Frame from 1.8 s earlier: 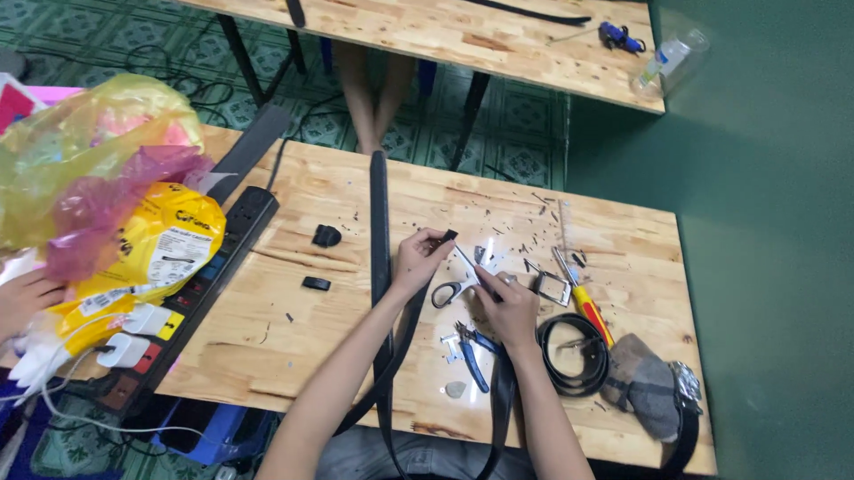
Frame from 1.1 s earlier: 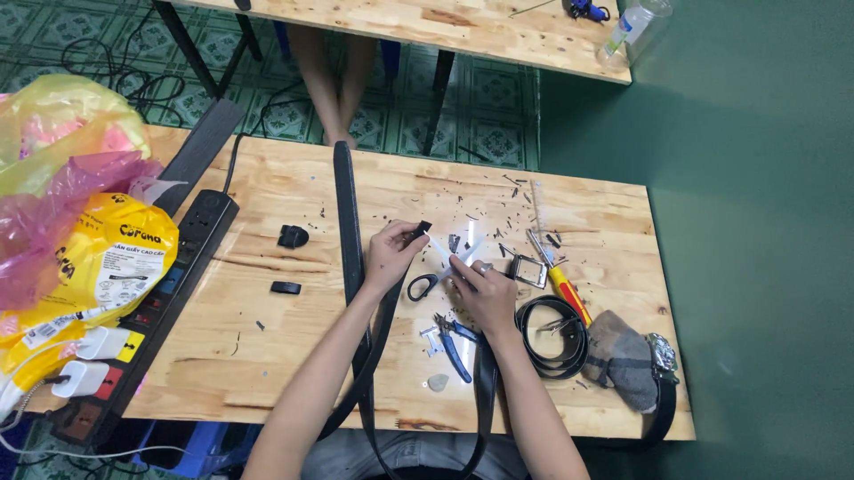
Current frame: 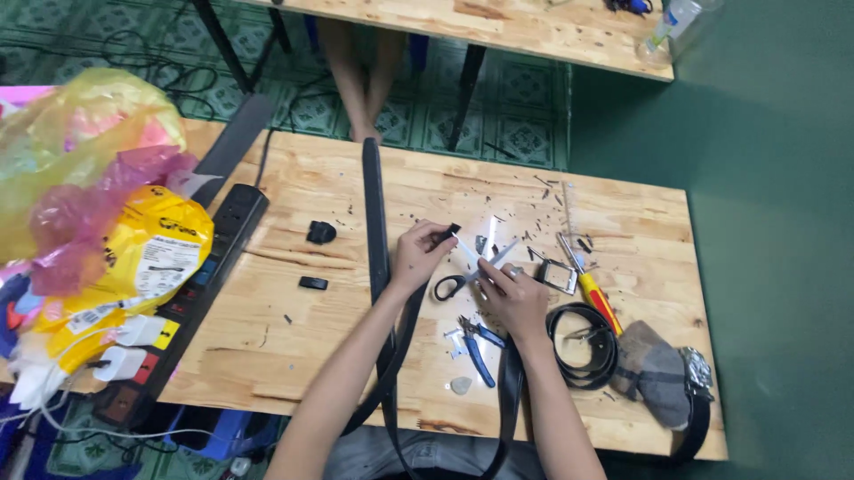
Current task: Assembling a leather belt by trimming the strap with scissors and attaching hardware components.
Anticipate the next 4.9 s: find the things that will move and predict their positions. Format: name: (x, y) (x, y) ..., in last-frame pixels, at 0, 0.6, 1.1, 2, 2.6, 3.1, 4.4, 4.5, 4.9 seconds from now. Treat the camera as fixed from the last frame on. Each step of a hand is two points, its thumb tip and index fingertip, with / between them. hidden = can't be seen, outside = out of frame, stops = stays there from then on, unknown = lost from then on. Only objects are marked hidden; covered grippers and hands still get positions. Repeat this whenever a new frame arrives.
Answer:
left hand: (457, 239)/(451, 226) (457, 240)/(451, 228) (456, 241)/(450, 229) (450, 239)/(455, 227) (447, 236)/(453, 240) (449, 239)/(456, 246) (441, 234)/(448, 232) stops

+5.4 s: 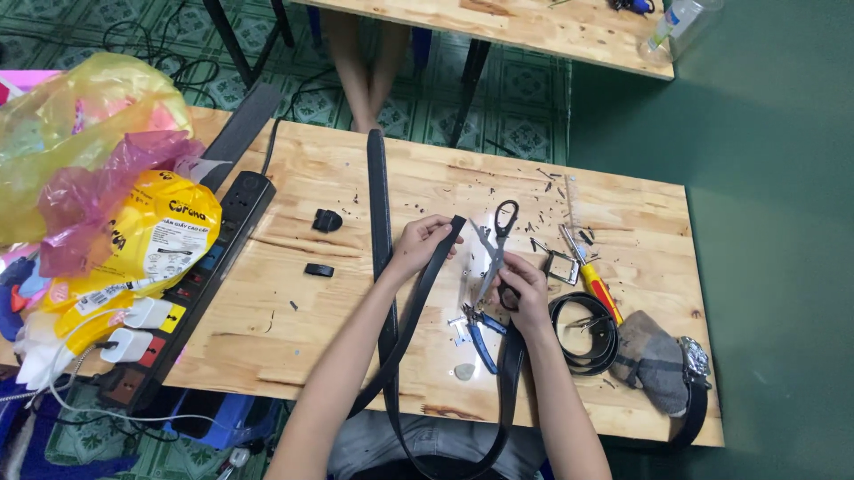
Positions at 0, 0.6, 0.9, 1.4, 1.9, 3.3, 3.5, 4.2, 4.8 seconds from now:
black-handled scissors: (496, 255) (485, 255) (487, 251) (489, 252) (493, 255) (483, 264) (480, 265) (486, 254) (511, 248)
right hand: (498, 267)/(494, 251) (493, 269)/(489, 256) (499, 267)/(497, 254) (489, 268)/(489, 254) (499, 265)/(495, 255) (488, 267)/(480, 261) (488, 270)/(478, 263) (497, 266)/(491, 256) (510, 269)/(513, 250)

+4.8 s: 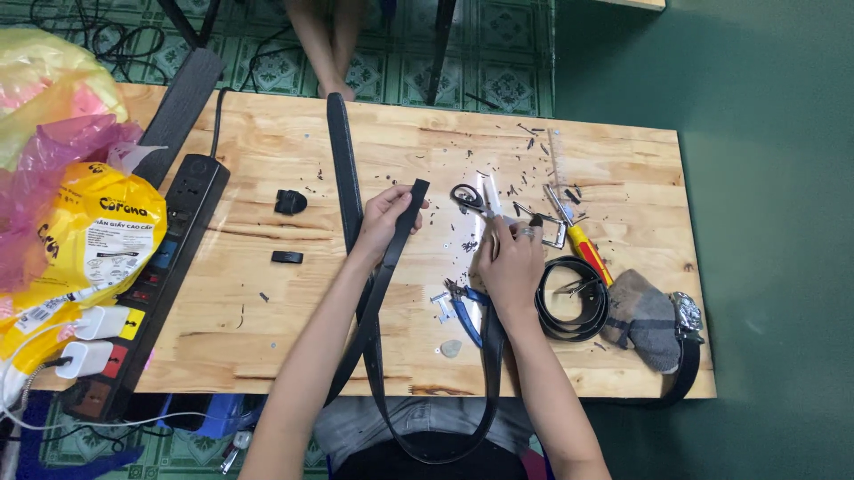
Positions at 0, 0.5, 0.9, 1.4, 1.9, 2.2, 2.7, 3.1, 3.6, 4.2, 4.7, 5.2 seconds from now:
black-handled scissors: (491, 217) (488, 214) (488, 214) (489, 215) (499, 204) (467, 236) (461, 235) (460, 235) (460, 234) (453, 229) stops
left hand: (411, 195)/(422, 190) (412, 195)/(421, 194) (413, 197)/(422, 195) (414, 196)/(425, 193) (415, 197)/(424, 192) (417, 200)/(424, 199) (422, 203)/(429, 198) (422, 203)/(430, 196) (422, 204)/(430, 196) (416, 202)/(424, 209) stops
right hand: (491, 240)/(493, 219) (539, 444)/(470, 471) outside (485, 238)/(500, 212) (496, 220)/(503, 200) (471, 241)/(465, 232) (468, 242)/(458, 235) (466, 242)/(456, 235) (468, 240)/(457, 233) (454, 240)/(448, 226) (458, 233)/(451, 223) (463, 235)/(450, 228)

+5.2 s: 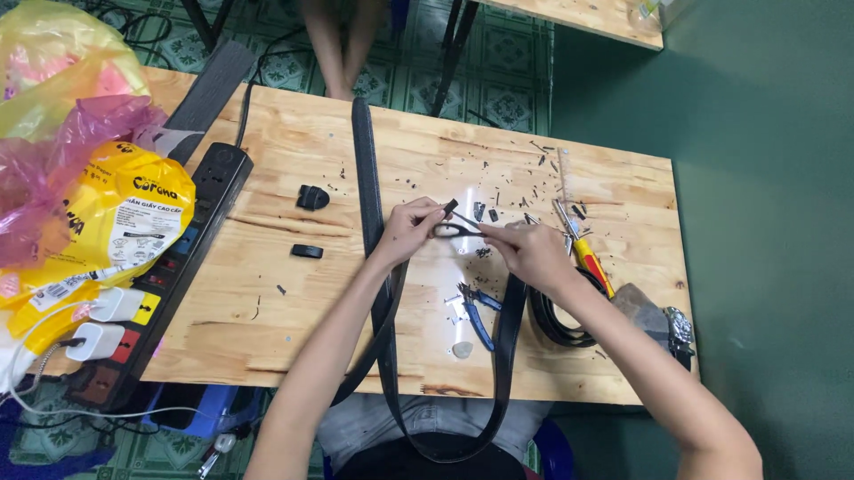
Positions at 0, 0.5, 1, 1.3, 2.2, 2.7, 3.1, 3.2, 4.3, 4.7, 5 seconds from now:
right hand: (490, 240)/(478, 232) (507, 237)/(487, 234) (491, 244)/(483, 235) (502, 243)/(489, 238) (494, 239)/(486, 230) (492, 239)/(484, 234) (499, 240)/(484, 235) (501, 240)/(486, 235) (485, 237)/(474, 227) (494, 242)/(478, 233) (486, 240)/(476, 230)

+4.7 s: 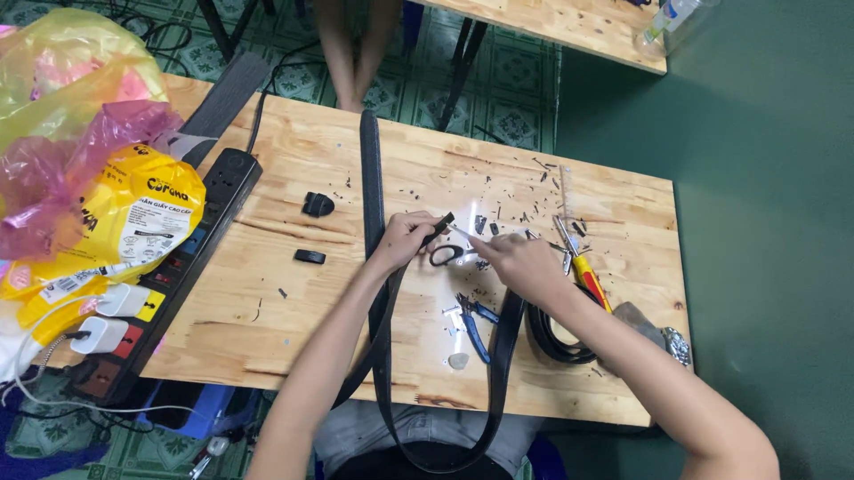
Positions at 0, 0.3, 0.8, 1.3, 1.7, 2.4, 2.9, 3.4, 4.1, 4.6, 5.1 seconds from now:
left hand: (434, 228)/(448, 219) (435, 229)/(450, 222) (433, 227)/(447, 222) (435, 230)/(449, 226) (435, 228)/(449, 224) (435, 232)/(448, 226) (434, 233)/(449, 228) (436, 232)/(451, 226) (429, 225)/(447, 202) (441, 230)/(452, 214) (440, 233)/(450, 215)

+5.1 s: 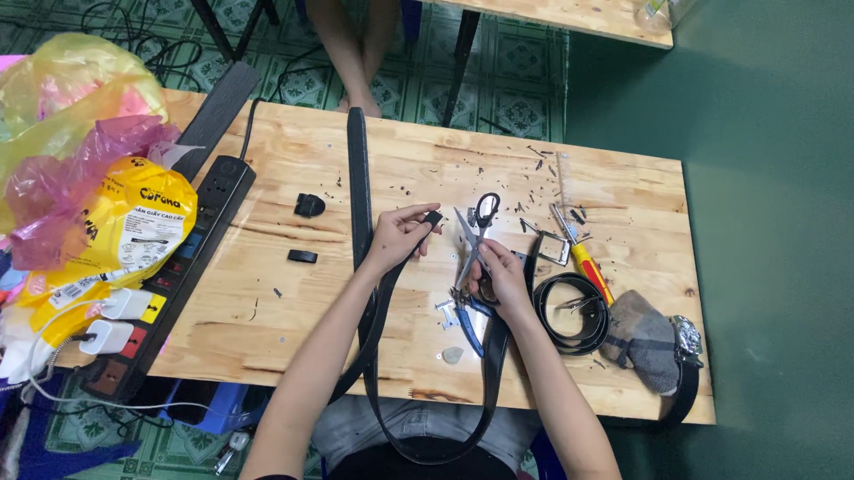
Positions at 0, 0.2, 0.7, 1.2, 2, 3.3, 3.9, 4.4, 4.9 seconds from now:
black-handled scissors: (475, 244) (475, 243) (475, 244) (474, 244) (474, 246) (464, 251) stops
left hand: (429, 227)/(438, 209) (426, 231)/(437, 209) (440, 237)/(439, 208) (431, 228)/(440, 209) (432, 223)/(435, 210) (433, 225)/(436, 211) (429, 224)/(433, 214) (427, 214)/(430, 231) (423, 206)/(426, 232)
right hand: (481, 246)/(470, 239) (482, 247)/(470, 240) (480, 248)/(470, 240) (479, 248)/(470, 241) (476, 252)/(471, 239) (471, 259)/(464, 246) (465, 261)/(454, 249) stops

